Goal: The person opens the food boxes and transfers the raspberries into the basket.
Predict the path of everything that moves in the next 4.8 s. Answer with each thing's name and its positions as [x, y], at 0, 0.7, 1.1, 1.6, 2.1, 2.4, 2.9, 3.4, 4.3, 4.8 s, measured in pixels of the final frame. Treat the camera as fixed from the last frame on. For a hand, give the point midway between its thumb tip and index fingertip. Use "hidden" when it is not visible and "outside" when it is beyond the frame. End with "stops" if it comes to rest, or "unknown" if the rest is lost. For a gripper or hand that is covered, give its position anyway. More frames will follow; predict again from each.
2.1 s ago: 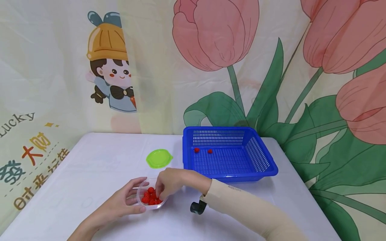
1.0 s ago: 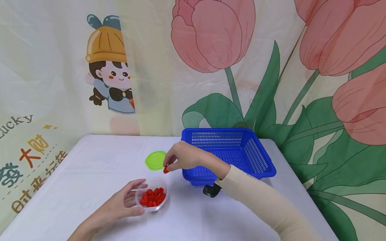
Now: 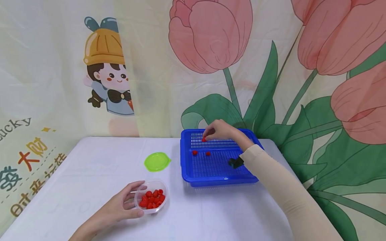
red raspberry: [204, 140] [212, 143] [214, 147] [214, 152] stops
right hand: [195, 138] [203, 142] [205, 146] [205, 150] [206, 150] [204, 144] [183, 150] [162, 169] [142, 192] [138, 198]

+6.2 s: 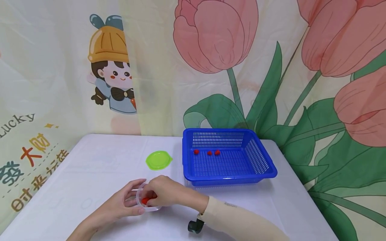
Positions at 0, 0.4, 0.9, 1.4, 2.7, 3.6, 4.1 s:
red raspberry: [145, 200] [156, 188] [180, 161] [205, 140] [221, 147] [224, 151] [224, 152]
right hand: [137, 200] [149, 187] [171, 162] [195, 142] [212, 147] [215, 151] [212, 146]

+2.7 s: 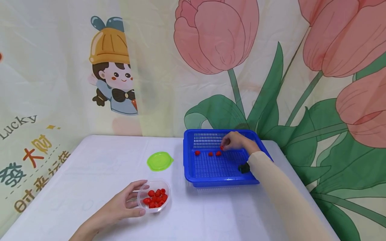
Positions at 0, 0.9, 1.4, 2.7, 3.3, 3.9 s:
right hand: [213, 148] [216, 152] [213, 146] [163, 174] [145, 189] [141, 198]

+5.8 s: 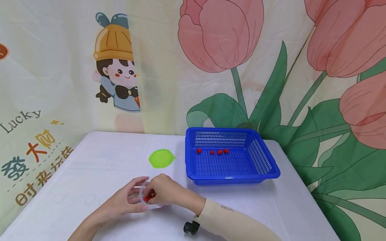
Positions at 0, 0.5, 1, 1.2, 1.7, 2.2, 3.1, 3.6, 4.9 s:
red raspberry: hidden hidden [148, 199] [148, 199] [158, 187] [191, 153] [228, 143] [232, 148] [236, 153]
right hand: [138, 198] [138, 198] [139, 197] [139, 197] [148, 185] [181, 153] [217, 142] [221, 147] [217, 144]

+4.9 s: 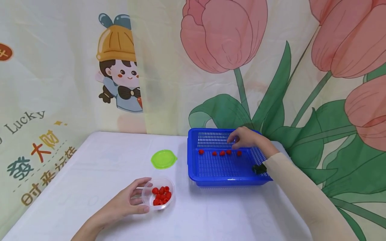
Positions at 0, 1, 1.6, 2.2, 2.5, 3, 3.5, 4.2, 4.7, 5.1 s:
right hand: [219, 145] [175, 166] [150, 188] [147, 196] [148, 198] [148, 200] stops

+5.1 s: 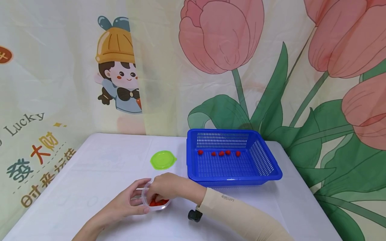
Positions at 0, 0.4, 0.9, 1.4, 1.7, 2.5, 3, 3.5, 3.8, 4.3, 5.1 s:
red raspberry: hidden hidden [156, 194] [190, 161] [212, 146] [240, 147] [243, 151] stops
right hand: [145, 201] [144, 200] [150, 191] [181, 160] [203, 146] [229, 146] [233, 150] [233, 152] [230, 147] [200, 151] [154, 183]

